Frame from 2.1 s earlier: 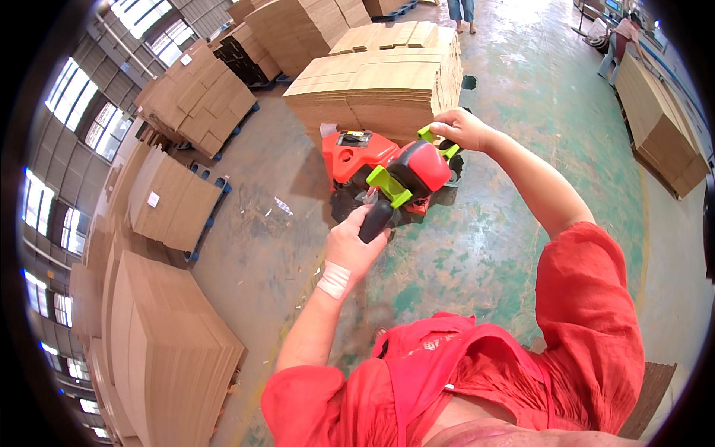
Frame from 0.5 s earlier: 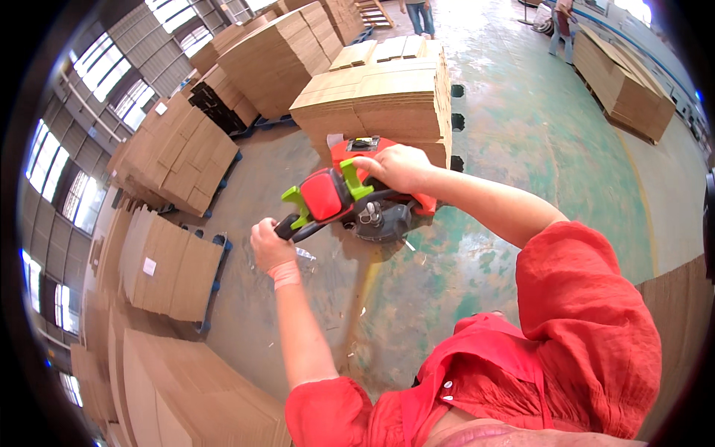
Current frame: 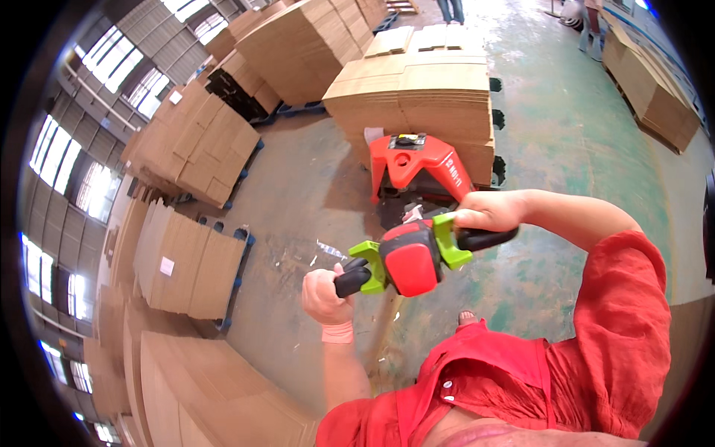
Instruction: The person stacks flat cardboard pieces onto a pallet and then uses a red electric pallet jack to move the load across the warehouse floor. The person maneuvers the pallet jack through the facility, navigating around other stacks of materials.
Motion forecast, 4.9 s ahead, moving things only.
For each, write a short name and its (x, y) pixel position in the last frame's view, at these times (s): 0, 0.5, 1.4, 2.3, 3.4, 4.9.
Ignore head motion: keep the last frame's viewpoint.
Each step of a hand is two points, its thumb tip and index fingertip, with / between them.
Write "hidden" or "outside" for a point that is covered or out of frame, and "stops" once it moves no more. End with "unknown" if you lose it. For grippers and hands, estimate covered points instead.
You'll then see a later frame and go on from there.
red electric pallet jack: (411, 173) (309, 180) (285, 203) (311, 190) (326, 203) (385, 164)
pallet stacked with flat cardboard pieces: (416, 98) (304, 125) (272, 164) (301, 147) (322, 159) (380, 131)
left hand: (335, 266)/(331, 277) (263, 244)/(255, 248) (278, 223)/(273, 222) (283, 201)/(278, 207) (313, 206)/(306, 210) (349, 189)/(343, 191)
right hand: (449, 220)/(466, 240) (338, 253)/(360, 277) (347, 224)/(367, 248) (337, 205)/(350, 236) (377, 191)/(389, 218) (399, 189)/(407, 206)

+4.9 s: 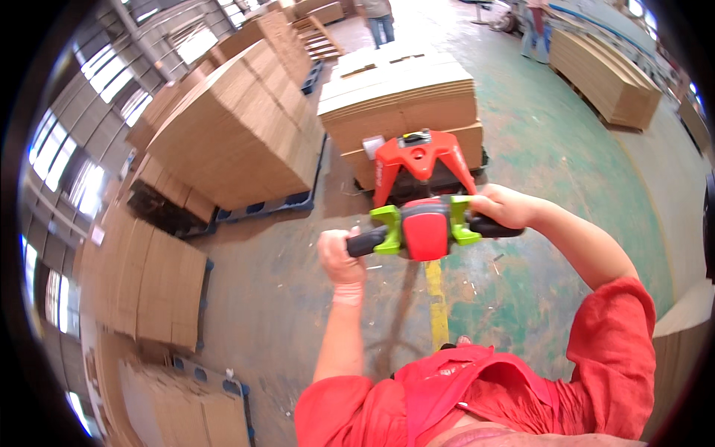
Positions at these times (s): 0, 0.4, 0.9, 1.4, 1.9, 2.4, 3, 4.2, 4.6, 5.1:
red electric pallet jack: (420, 165) (439, 138) (426, 113) (419, 106) (416, 112) (409, 127) (405, 156) (408, 186) stops
left hand: (356, 231)/(348, 238) (330, 216)/(325, 219) (337, 202)/(328, 201) (330, 196)/(323, 197) (331, 206)/(326, 204) (335, 206)/(327, 212) (342, 231)/(333, 236) (357, 291)/(351, 290) stops
right hand: (466, 199)/(480, 226) (428, 190)/(443, 214) (435, 180)/(451, 209) (428, 169)/(438, 203) (439, 177)/(447, 205) (441, 177)/(456, 208) (444, 207)/(461, 233) (444, 299)/(429, 263) (443, 296)/(429, 264) (443, 305)/(428, 263)

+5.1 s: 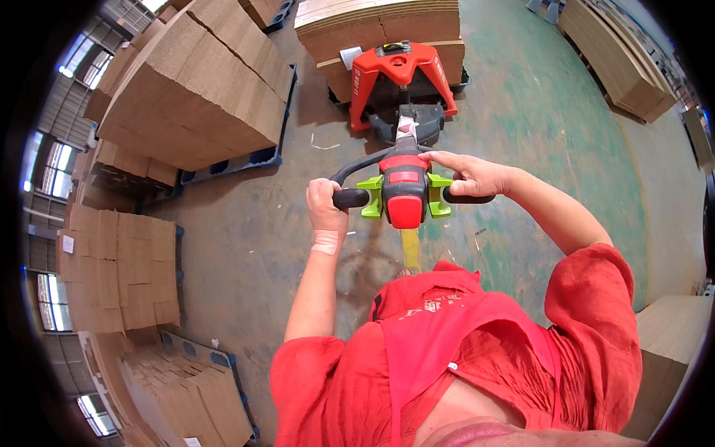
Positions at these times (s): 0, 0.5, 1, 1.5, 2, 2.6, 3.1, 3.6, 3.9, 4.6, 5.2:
red electric pallet jack: (400, 73) (401, 66) (405, 66) (412, 65) (406, 70) (365, 88) (389, 63) (422, 84) (431, 170) (339, 383) outside
left hand: (341, 196)/(338, 191) (341, 191)/(335, 188) (341, 188)/(335, 186) (339, 192)/(332, 190) (335, 191)/(331, 186) (142, 220)/(139, 256) (290, 297)/(285, 293) (382, 380)/(381, 378) (433, 389)/(425, 388) outside outside
right hand: (447, 196)/(424, 155) (461, 225)/(427, 156) (459, 211)/(431, 178) (456, 208)/(417, 157) (458, 207)/(419, 154) (451, 205)/(444, 172) (448, 238)/(455, 211) (423, 251)/(429, 227) (418, 265)/(430, 251) (370, 379)/(382, 368) outside

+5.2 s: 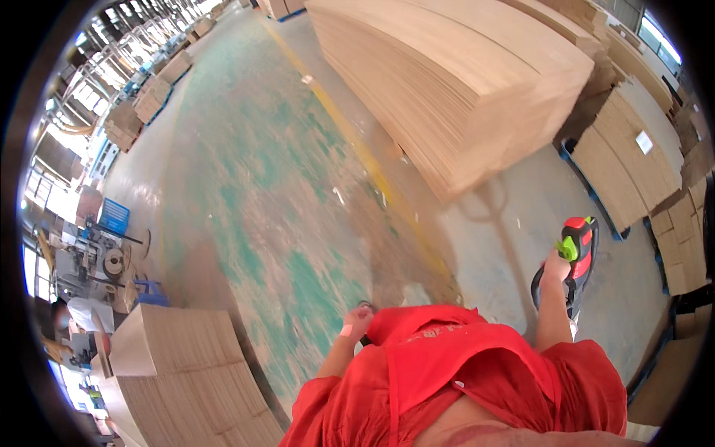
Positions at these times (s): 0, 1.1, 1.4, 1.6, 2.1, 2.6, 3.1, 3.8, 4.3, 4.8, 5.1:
red electric pallet jack: (577, 257) (446, 258) (403, 246) (385, 224) (229, 96) hidden outside outside (538, 83) (554, 103) (536, 31)
left hand: (373, 315)/(370, 312) (272, 134)/(276, 127) (310, 102)/(329, 75) (318, 105)/(326, 97) (228, 82)/(231, 74) (210, 10)/(212, 6) outside outside (481, 6)/outside (467, 7)/outside (452, 3)/outside
right hand: (555, 246)/(549, 254) (294, 155)/(305, 166) (268, 151)/(282, 167) (250, 154)/(266, 167) (158, 135)/(173, 145) (102, 72)/(113, 98) outside outside outside outside outside/(378, 8)

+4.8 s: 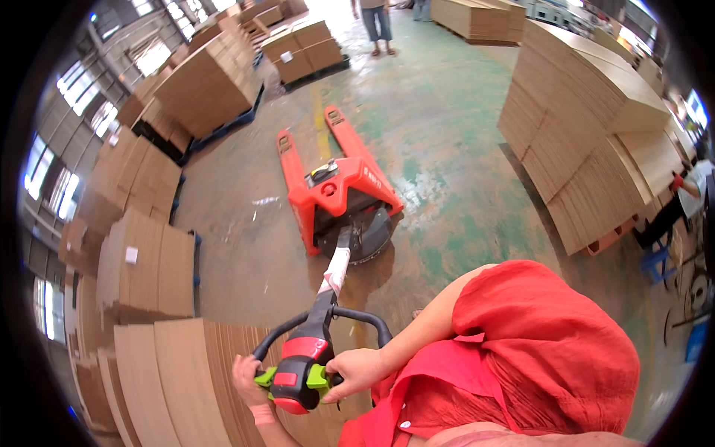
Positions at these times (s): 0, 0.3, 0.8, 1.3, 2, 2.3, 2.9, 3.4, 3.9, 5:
red electric pallet jack: (336, 191) (327, 198) (337, 222) (374, 286) (323, 380) (297, 347) (313, 277) (303, 258) (281, 252) (229, 263)
left hand: (267, 369)/(257, 365) (278, 373)/(276, 373) (334, 384)/(334, 384) (382, 435)/(379, 427) (186, 374)/(195, 364) (153, 318)/(160, 317) (146, 263)/(150, 267) (161, 226)/(165, 228) (167, 233)/(179, 235) (163, 265)/(171, 268)
right hand: (328, 399)/(339, 381) (345, 401)/(350, 373) (415, 388)/(411, 370) (480, 398)/(470, 372) (338, 423)/(358, 417) (214, 426)/(247, 441) (176, 354)/(194, 384) (168, 313)/(181, 344) (175, 323)/(199, 341) (192, 341)/(219, 354)

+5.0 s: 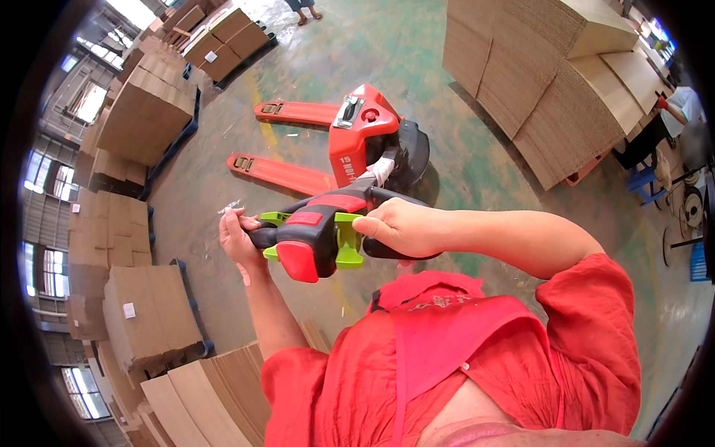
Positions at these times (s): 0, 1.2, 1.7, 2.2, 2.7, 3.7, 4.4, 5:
red electric pallet jack: (363, 131) (338, 160) (364, 156) (372, 164) (378, 157) (380, 129) (382, 89) (411, 67)
left hand: (227, 212)/(240, 212) (377, 208)/(369, 199) (389, 202)/(382, 193) (415, 195)/(407, 190) (429, 179)/(424, 175) (409, 133)/(399, 127) (419, 119)/(415, 123) (442, 100)/(441, 100)
right hand: (354, 220)/(369, 244) (461, 167)/(469, 175) (456, 155)/(468, 163) (468, 143)/(476, 149) (470, 135)/(471, 127) (407, 75)/(409, 73) (398, 70)/(408, 66) (423, 48)/(421, 50)

